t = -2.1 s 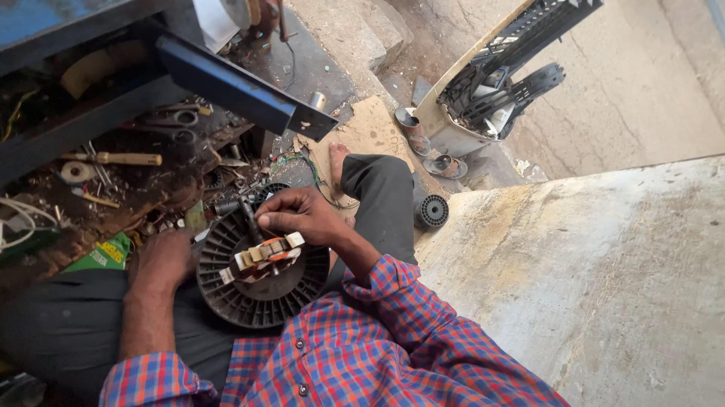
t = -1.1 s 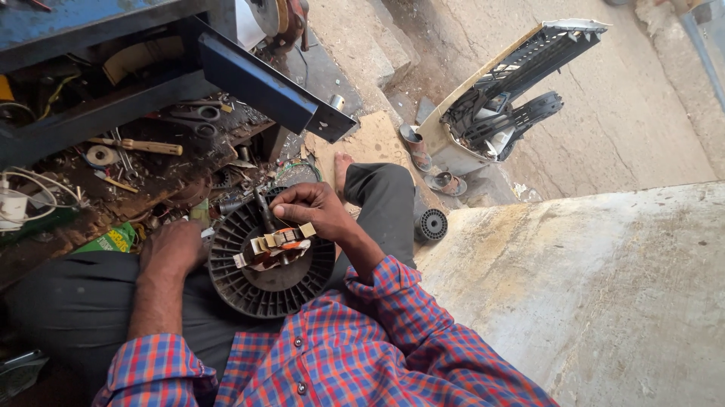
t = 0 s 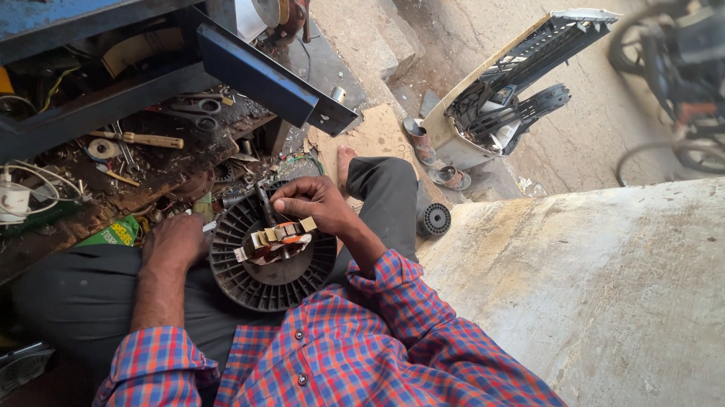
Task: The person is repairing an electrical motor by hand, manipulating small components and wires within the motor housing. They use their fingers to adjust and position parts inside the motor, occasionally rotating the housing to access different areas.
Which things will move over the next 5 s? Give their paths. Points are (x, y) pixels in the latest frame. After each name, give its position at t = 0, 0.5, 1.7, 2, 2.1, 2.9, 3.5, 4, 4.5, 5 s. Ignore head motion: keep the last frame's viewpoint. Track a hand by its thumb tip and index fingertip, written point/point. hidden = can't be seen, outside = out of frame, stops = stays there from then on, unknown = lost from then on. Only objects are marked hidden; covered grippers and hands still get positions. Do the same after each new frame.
left hand: (210, 242)/(204, 226) (205, 241)/(203, 225) (199, 241)/(199, 228) (204, 240)/(200, 228) (205, 239)/(201, 227) (205, 235)/(204, 222) (202, 226)/(200, 221) (195, 234)/(196, 225) stops
right hand: (272, 202)/(269, 200) (273, 203)/(269, 199) (270, 203)/(265, 199) (270, 203)/(266, 199) (271, 202)/(265, 198) (266, 198)/(260, 194) (263, 198)/(258, 192) stops

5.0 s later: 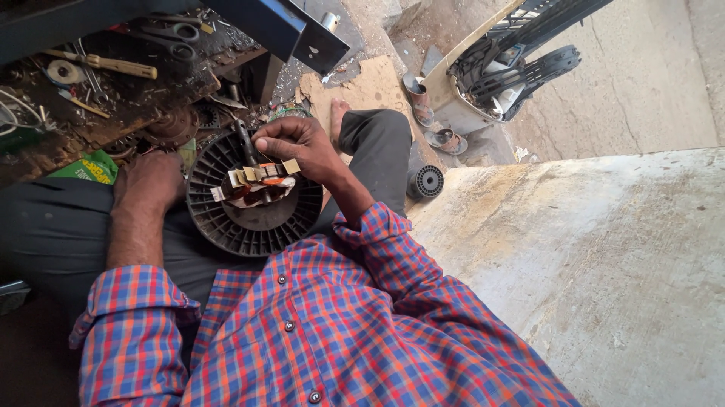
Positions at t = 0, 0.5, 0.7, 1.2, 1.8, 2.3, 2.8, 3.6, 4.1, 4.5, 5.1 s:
left hand: (177, 177)/(181, 165) (178, 180)/(182, 168) (177, 173)/(181, 166) (188, 173)/(187, 164) (187, 174)/(189, 165) (184, 173)/(188, 166) (186, 169)/(188, 164) (190, 165)/(190, 162) (184, 159)/(187, 160) (192, 169)/(188, 162) (189, 169)/(191, 164)

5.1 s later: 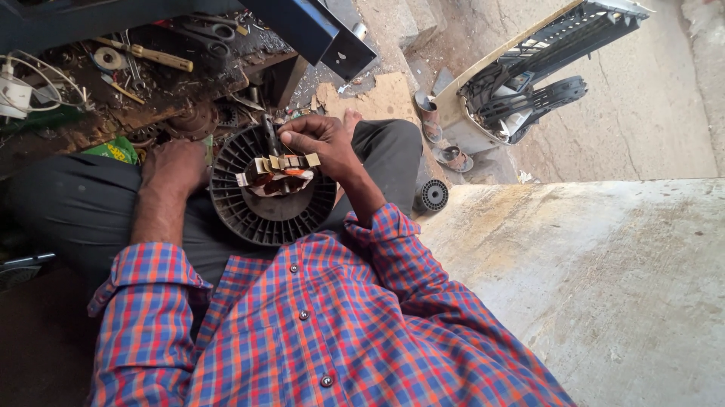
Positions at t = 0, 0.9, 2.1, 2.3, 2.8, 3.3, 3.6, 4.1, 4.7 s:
thin copper wire: (285, 145) (286, 144) (287, 146) (289, 117) (332, 158) (303, 203) (305, 138) (339, 183) (323, 143)
left hand: (205, 161)/(206, 156) (205, 157)/(206, 153) (209, 102)/(206, 98) (289, 122)/(279, 123) (299, 190)/(295, 185) (291, 140)/(292, 132) (295, 194)/(293, 192) (297, 179)/(300, 173) (296, 193)/(287, 192)
right hand: (268, 126)/(265, 123) (270, 123)/(265, 121) (275, 133)/(272, 132) (284, 103)/(285, 102) (342, 167)/(338, 164) (314, 198)/(315, 195) (314, 137)/(315, 128) (344, 191)/(334, 179) (328, 146)/(328, 139)

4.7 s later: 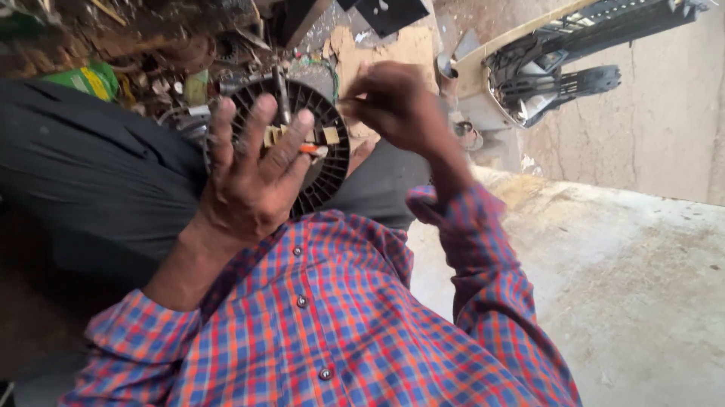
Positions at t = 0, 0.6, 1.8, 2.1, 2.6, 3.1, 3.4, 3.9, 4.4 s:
thin copper wire: (339, 112) (358, 141) (327, 189) (322, 69) (366, 161) (327, 225) (332, 101) (326, 189) (299, 121)
left hand: (301, 165)/(291, 162) (304, 160)/(302, 156) (312, 142)/(316, 129) (296, 126)/(291, 121) (295, 174)/(296, 167) (300, 104)/(304, 94) (301, 169)/(299, 162) (299, 128)/(306, 115) (277, 176)/(275, 163)
right hand: (344, 115)/(345, 108) (346, 141)/(358, 133) (347, 201)/(337, 189) (323, 63)/(328, 49) (372, 167)/(385, 152) (349, 239)/(341, 230) (336, 97)/(342, 89) (331, 201)/(321, 191) (301, 125)/(301, 113)

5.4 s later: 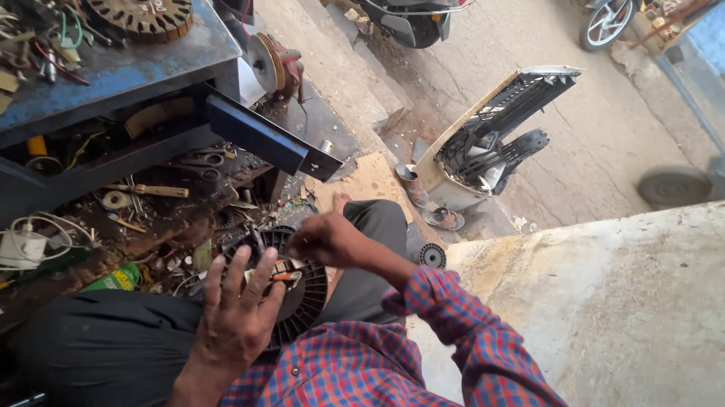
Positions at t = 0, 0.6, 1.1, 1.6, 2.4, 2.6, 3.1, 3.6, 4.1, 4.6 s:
thin copper wire: (291, 254) (317, 283) (286, 265) (284, 208) (283, 242) (318, 302) (292, 273) (282, 204) (297, 236) (328, 276)
left hand: (276, 300)/(278, 284) (275, 290)/(281, 279) (291, 245)/(289, 235) (281, 233)/(270, 233) (295, 238)/(287, 227) (285, 269)/(282, 263) (288, 244)/(282, 234) (289, 228)/(272, 222) (282, 288)/(283, 285) (293, 285)/(289, 276)
right hand: (293, 256)/(291, 253) (331, 296)/(312, 293) (306, 267)/(297, 273) (288, 208)/(286, 205) (296, 247)/(291, 243) (327, 311)/(317, 302) (317, 275)/(306, 272) (290, 209)/(291, 203) (299, 230)/(299, 222) (330, 287)/(313, 286)

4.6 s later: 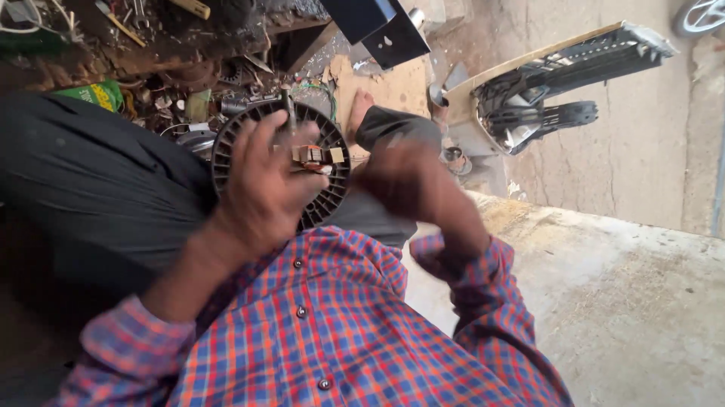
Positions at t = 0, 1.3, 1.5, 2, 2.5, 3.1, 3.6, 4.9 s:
thin copper wire: (350, 181) (324, 188) (333, 180) (310, 193) (360, 159) (315, 217) (300, 127) (316, 82)
left hand: (312, 177)/(310, 165) (286, 147)/(286, 132) (305, 181)/(301, 174) (299, 120)/(298, 113) (312, 179)/(304, 179) (306, 116)/(307, 112) (297, 130)/(310, 127) (323, 123)/(301, 96)
right hand: (348, 193)/(331, 185) (336, 200)/(329, 189) (345, 191)/(343, 180) (315, 207)/(318, 193) (359, 167)/(353, 158) (334, 230)/(317, 218) (329, 164)/(332, 157) (310, 106)/(319, 100)

